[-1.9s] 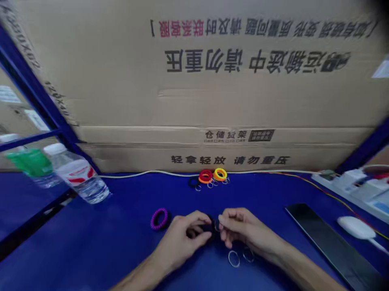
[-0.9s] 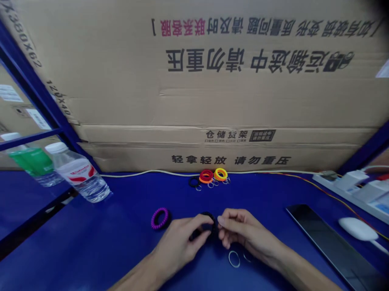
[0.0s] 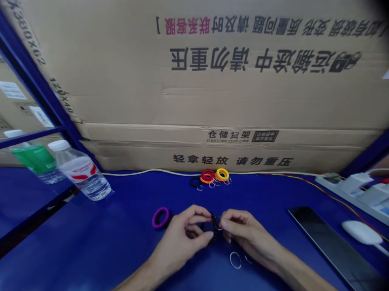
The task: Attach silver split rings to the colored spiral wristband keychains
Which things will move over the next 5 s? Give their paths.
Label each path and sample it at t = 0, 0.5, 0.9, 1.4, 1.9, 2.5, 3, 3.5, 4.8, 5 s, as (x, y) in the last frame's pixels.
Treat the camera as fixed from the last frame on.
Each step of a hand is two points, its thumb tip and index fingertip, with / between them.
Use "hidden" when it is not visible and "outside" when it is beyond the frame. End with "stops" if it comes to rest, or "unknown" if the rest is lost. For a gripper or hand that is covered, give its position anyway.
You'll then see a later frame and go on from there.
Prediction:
black spiral wristband: (210, 226) (210, 227) (209, 227) (210, 231) (211, 228) (211, 230) (208, 224) (197, 187) (194, 180) (194, 180)
purple spiral wristband: (160, 217) (160, 217) (160, 217) (160, 217) (160, 217) (160, 217) (160, 217) (160, 217) (193, 224) (201, 227)
silver split ring: (219, 226) (221, 227) (219, 227) (224, 230) (222, 228) (223, 229) (219, 222) (205, 194) (199, 186) (199, 186)
left hand: (213, 234)/(211, 218) (212, 237)/(216, 218) (211, 234)/(213, 216) (213, 239)/(218, 219) (209, 236)/(216, 215) (210, 239)/(219, 217) (209, 234)/(215, 212) (195, 195)/(201, 193) (192, 234)/(191, 234) (203, 239)/(202, 238)
right hand: (222, 223)/(223, 229) (223, 224)/(225, 233) (221, 226)/(220, 237) (224, 215)/(223, 238) (224, 217)/(224, 233) (222, 222)/(223, 233) (223, 221)/(221, 227) (224, 217)/(225, 230) (235, 265)/(237, 256) (237, 259)/(239, 253)

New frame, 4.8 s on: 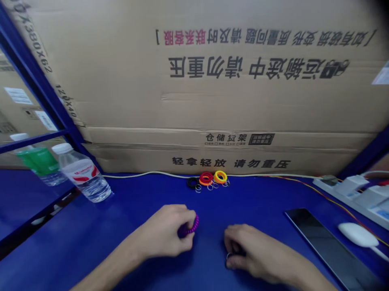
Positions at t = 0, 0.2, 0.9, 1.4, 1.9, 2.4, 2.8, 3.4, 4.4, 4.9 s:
purple spiral wristband: (190, 225) (198, 228) (203, 227) stops
silver split ring: (231, 259) (234, 261) (220, 226) (217, 222) (214, 221) (215, 223) (216, 229) (216, 228) (218, 218) (219, 219)
left hand: (189, 234)/(188, 235) (200, 240)/(199, 239) (204, 231)/(214, 234) (206, 233)/(217, 232) (206, 233)/(218, 232) (204, 237)/(218, 234) (205, 238)/(217, 234) (205, 236)/(218, 231) (204, 233)/(215, 223) (204, 233)/(216, 223)
right hand: (231, 266)/(233, 257) (233, 260)/(235, 255) (220, 224)/(225, 228) (218, 218)/(220, 226) (216, 222)/(219, 225) (217, 229)/(220, 228) (216, 223)/(219, 234) (218, 222)/(218, 231) (220, 222)/(219, 229) (221, 218)/(221, 224)

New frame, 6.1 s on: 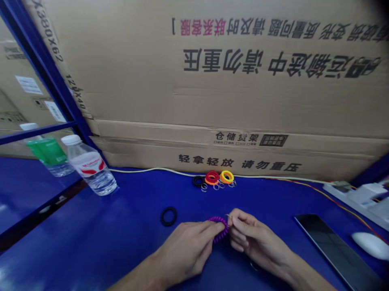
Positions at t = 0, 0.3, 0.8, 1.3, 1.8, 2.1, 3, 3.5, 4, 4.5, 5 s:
purple spiral wristband: (217, 229) (215, 228) (202, 181) stops
black spiral wristband: (169, 217) (169, 217) (169, 217) (169, 217) (192, 227) (200, 227) (212, 225) (214, 227) (215, 228) (217, 230) (215, 226)
silver split ring: (229, 220) (230, 226) (207, 189) stops
silver split ring: (255, 264) (255, 264) (255, 264) (255, 264) (256, 260) (248, 249) (229, 223) (227, 224) stops
left hand: (214, 241)/(231, 227) (216, 246)/(227, 235) (200, 187)/(205, 186) unknown
right hand: (232, 218)/(232, 227) (231, 216)/(233, 230) (232, 221)/(232, 235) (239, 229)/(242, 236) (263, 275)/(255, 251) (251, 259)/(249, 254) (231, 216)/(232, 227) (229, 222)/(230, 227) (229, 236)/(231, 230) (229, 226)/(232, 231) (229, 221)/(227, 232)

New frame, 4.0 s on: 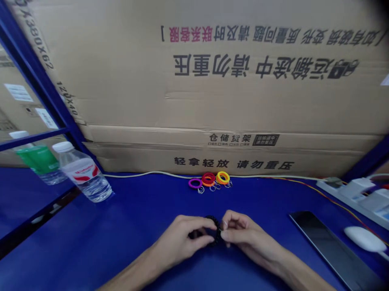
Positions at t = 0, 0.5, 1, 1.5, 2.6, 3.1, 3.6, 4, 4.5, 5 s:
black spiral wristband: (211, 230) (212, 232) (211, 229) (210, 228) (213, 232) (212, 232) (211, 230) (210, 229) (209, 234) (195, 183)
silver split ring: (222, 229) (223, 230) (223, 228) (221, 226) (227, 235) (225, 232) (223, 228) (221, 219) (223, 230) (201, 189)
left hand: (213, 241)/(219, 231) (213, 244)/(222, 234) (212, 241)/(219, 230) (213, 240)/(215, 227) (215, 248)/(221, 234) (214, 247)/(222, 232) (214, 244)/(218, 227) (212, 238)/(218, 223) (209, 247)/(221, 239) (195, 189)/(200, 188)
right hand: (223, 237)/(226, 231) (224, 228)/(226, 232) (224, 222)/(222, 233) (225, 221)/(223, 234) (225, 221)/(223, 240) (225, 224)/(226, 239) (226, 224)/(224, 233) (225, 219)/(224, 225) (224, 224)/(224, 234) (222, 230)/(223, 243)

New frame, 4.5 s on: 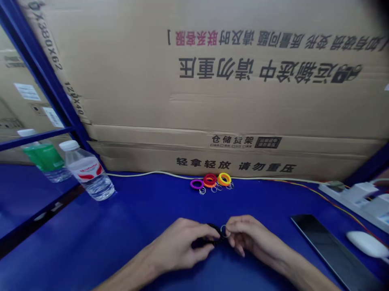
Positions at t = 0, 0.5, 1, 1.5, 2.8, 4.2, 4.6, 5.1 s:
black spiral wristband: (211, 234) (197, 183) (197, 182) (197, 182) (197, 183) (208, 222) (210, 221) (214, 227)
silver split ring: (225, 231) (203, 190) (203, 189) (203, 189) (204, 191) (219, 221) (218, 227) (224, 233)
left hand: (211, 247)/(223, 239) (197, 190)/(202, 189) (203, 223)/(208, 217) unknown
right hand: (226, 225)/(226, 235) (224, 230)/(225, 244) (227, 227)/(222, 223) (225, 240)/(218, 208) (230, 216)/(242, 234) (222, 225)/(219, 231) (223, 228)/(220, 226) (225, 232)/(226, 241)

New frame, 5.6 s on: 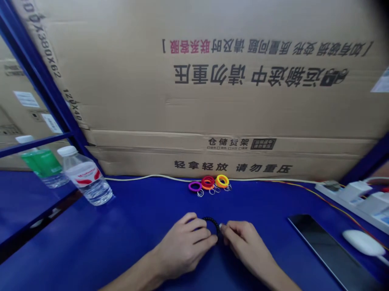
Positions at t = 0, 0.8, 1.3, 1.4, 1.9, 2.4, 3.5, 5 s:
purple spiral wristband: (195, 186) (195, 186) (197, 186) (197, 186) (202, 206) (209, 221) (213, 226) (211, 228)
black spiral wristband: (210, 228) (213, 239) stops
silver split ring: (200, 192) (200, 192) (202, 193) (201, 193) (212, 211) (219, 228) (225, 228) (232, 212)
silver split ring: (221, 228) (239, 228) (250, 226) (248, 225) hidden hidden hidden hidden
left hand: (212, 243)/(221, 241) (216, 256)/(225, 249) (196, 195)/(201, 189) (196, 192)/(201, 187) (205, 212)/(208, 210) (213, 234)/(220, 230) (215, 243)/(223, 237) (211, 243)/(215, 243)
right hand: (221, 224)/(228, 246) (241, 227)/(243, 226) (256, 225)/(250, 230) (257, 225)/(249, 229) (230, 224)/(220, 215) (219, 225)/(218, 234) (227, 228)/(228, 236) (232, 211)/(237, 222)

